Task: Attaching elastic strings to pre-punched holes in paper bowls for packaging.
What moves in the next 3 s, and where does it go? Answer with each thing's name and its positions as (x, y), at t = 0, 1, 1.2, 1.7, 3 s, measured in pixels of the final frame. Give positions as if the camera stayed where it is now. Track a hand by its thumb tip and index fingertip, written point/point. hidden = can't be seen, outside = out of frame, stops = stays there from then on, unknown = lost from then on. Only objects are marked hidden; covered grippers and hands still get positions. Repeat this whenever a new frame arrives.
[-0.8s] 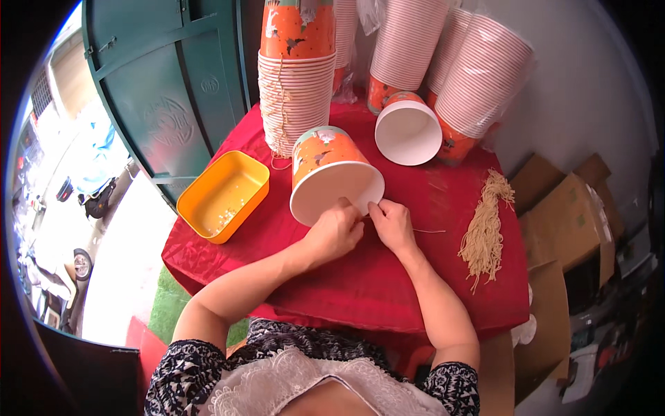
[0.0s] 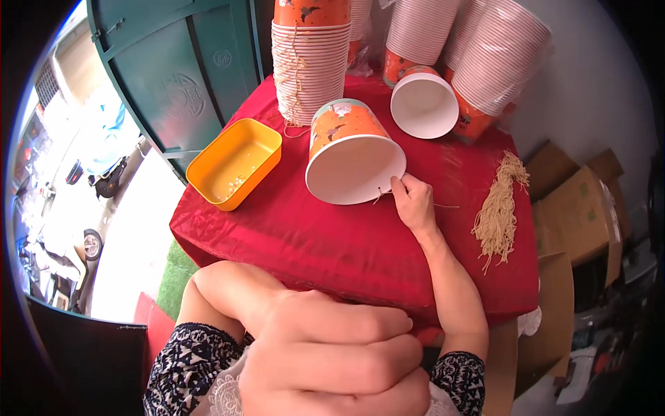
orange printed paper bowl: (353, 154) (385, 173) (363, 161) (361, 94) (348, 145)
single beige elastic string: (433, 205) (405, 192) (416, 148) hidden (412, 170)
left hand: (435, 405)/(435, 406) (354, 182)/(381, 131) (345, 179)/(310, 156) (325, 120)/(328, 138) (335, 187)/(349, 213)
right hand: (394, 177)/(398, 192) (410, 169)/(415, 181) (421, 151)/(426, 164) (426, 140)/(430, 130) (434, 165)/(427, 180)

